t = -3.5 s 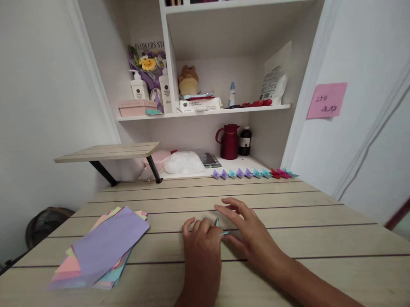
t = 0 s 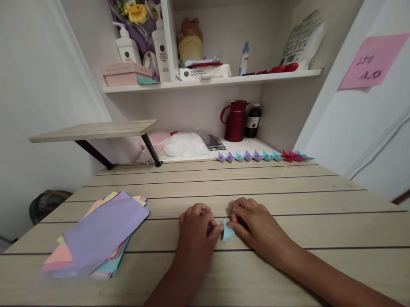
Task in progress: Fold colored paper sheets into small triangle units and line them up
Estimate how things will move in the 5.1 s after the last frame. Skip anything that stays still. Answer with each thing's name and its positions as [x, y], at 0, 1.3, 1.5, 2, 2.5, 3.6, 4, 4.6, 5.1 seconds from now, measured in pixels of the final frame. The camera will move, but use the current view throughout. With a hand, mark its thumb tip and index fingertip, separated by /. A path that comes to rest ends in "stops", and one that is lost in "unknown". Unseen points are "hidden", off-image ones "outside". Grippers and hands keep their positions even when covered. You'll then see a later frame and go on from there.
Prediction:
light blue folded paper: [227, 230] [234, 225] [234, 224] [234, 224] [240, 238] [234, 237] [234, 231] [230, 223] [233, 227]
left hand: [218, 227]/[218, 231] [230, 245]/[236, 243] [230, 250]/[236, 245] [232, 252]/[237, 248] [231, 248]/[230, 238] [242, 246]/[228, 229] [230, 237]/[228, 236] [219, 230]/[224, 230] [226, 234]/[234, 235]
right hand: [232, 222]/[235, 226] [237, 217]/[234, 215] [241, 221]/[244, 223] [237, 222]/[228, 213] [243, 235]/[239, 232] [243, 242]/[243, 240] [241, 243]/[235, 229] [240, 232]/[240, 220] [235, 233]/[235, 232]

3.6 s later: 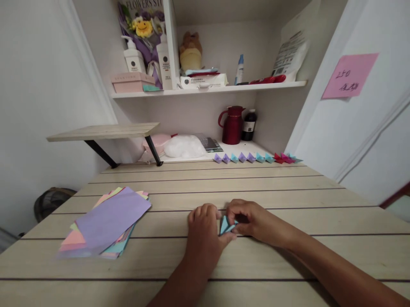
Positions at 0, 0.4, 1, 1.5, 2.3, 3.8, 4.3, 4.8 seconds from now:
light blue folded paper: [226, 226] [226, 221] [223, 215] [225, 217] [223, 214] [212, 202] [220, 186] [223, 186]
left hand: [232, 234]/[221, 220] [222, 228]/[221, 226] [213, 221]/[217, 220] [219, 223]/[225, 223] [217, 218]/[219, 211] [206, 179]/[212, 195] [225, 193]/[222, 199] [217, 185]/[222, 192]
right hand: [233, 230]/[233, 228] [231, 230]/[226, 218] [231, 222]/[231, 211] [226, 222]/[226, 220] [223, 219]/[230, 221] [214, 195]/[219, 206] [226, 183]/[225, 195] [227, 181]/[227, 194]

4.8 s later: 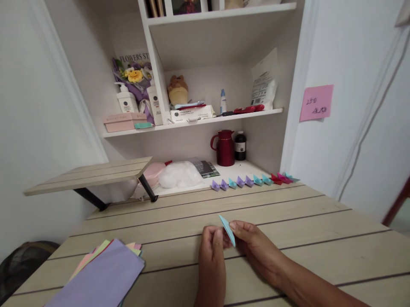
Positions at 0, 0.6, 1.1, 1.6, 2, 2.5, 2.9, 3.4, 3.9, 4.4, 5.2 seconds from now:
light blue folded paper: [227, 230] [228, 236] [227, 238] [222, 241] [216, 237] [223, 241] [227, 238] [228, 239] [227, 243] [219, 246] [216, 245]
left hand: [220, 229]/[227, 236] [225, 231]/[228, 226] [225, 234]/[231, 230] [223, 248]/[227, 229] [219, 244]/[222, 228] [223, 244]/[230, 244] [231, 244]/[227, 233] [229, 236]/[232, 240] [222, 236]/[224, 242] [214, 231]/[214, 247] [214, 228]/[218, 246]
right hand: [230, 224]/[233, 241] [228, 227]/[229, 243] [228, 230]/[228, 241] [227, 230]/[229, 235] [227, 250]/[217, 238] [230, 247]/[219, 243] [226, 237]/[229, 237] [226, 236]/[234, 241] [223, 237]/[223, 220] [221, 234]/[222, 253] [216, 254]/[225, 265]

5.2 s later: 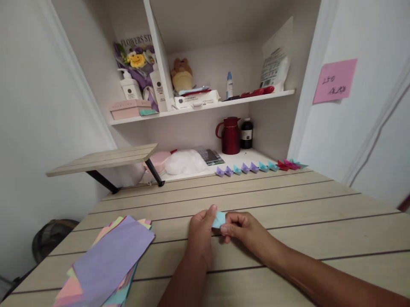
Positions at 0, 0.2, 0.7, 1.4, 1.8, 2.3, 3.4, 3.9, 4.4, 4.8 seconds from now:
light blue folded paper: [219, 220] [218, 222] [218, 223] [213, 219] [222, 216] [226, 216] [220, 220] [224, 226] [229, 228] [233, 216]
left hand: [217, 206]/[221, 222] [215, 205]/[221, 224] [215, 205]/[225, 216] [211, 206]/[212, 218] [217, 207]/[215, 204] [224, 215]/[226, 216] [212, 222]/[214, 211] [216, 222]/[218, 222] [225, 235]/[219, 219] [232, 227]/[230, 221]
right hand: [220, 227]/[228, 237] [216, 237]/[226, 253] [217, 235]/[224, 247] [225, 214]/[221, 220] [226, 213]/[228, 223] [227, 212]/[229, 221] [233, 219]/[229, 220] [230, 218]/[224, 213] [227, 221]/[231, 225] [233, 209]/[234, 215]

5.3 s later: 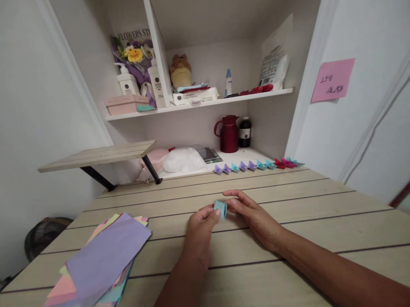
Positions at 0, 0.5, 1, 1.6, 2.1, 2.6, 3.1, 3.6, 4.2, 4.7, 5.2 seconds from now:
light blue folded paper: [220, 209] [220, 210] [220, 210] [219, 218] [222, 220] [222, 218] [222, 220] [223, 221] [220, 223] stops
left hand: [222, 210]/[224, 209] [221, 210]/[219, 215] [220, 211]/[213, 203] [217, 217]/[220, 218] [220, 219]/[223, 218] [220, 217]/[224, 218] [217, 216]/[221, 216] [218, 220]/[221, 220] [216, 224]/[217, 223] [217, 226]/[219, 224] [214, 228]/[215, 224]
right hand: [233, 200]/[226, 196] [227, 209]/[227, 207] [227, 210]/[228, 210] [224, 219]/[220, 213] [227, 216]/[223, 217] [227, 213]/[226, 217] [228, 212]/[226, 214] [227, 212]/[225, 216] [224, 216]/[225, 222] [228, 226]/[227, 225] [226, 224]/[219, 223]

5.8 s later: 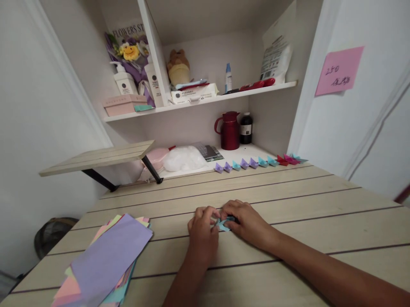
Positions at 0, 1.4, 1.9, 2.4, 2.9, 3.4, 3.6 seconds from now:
light blue folded paper: [224, 224] [226, 225] [225, 218] [224, 215] stops
left hand: [215, 231]/[221, 219] [221, 229]/[223, 227] [219, 222]/[221, 223] [223, 222]/[219, 223] [223, 219]/[218, 224] [221, 214]/[217, 219] [224, 218]/[214, 200]
right hand: [229, 223]/[224, 223] [227, 221]/[227, 228] [228, 222]/[228, 219] [229, 220]/[231, 217] [228, 212]/[232, 213] stops

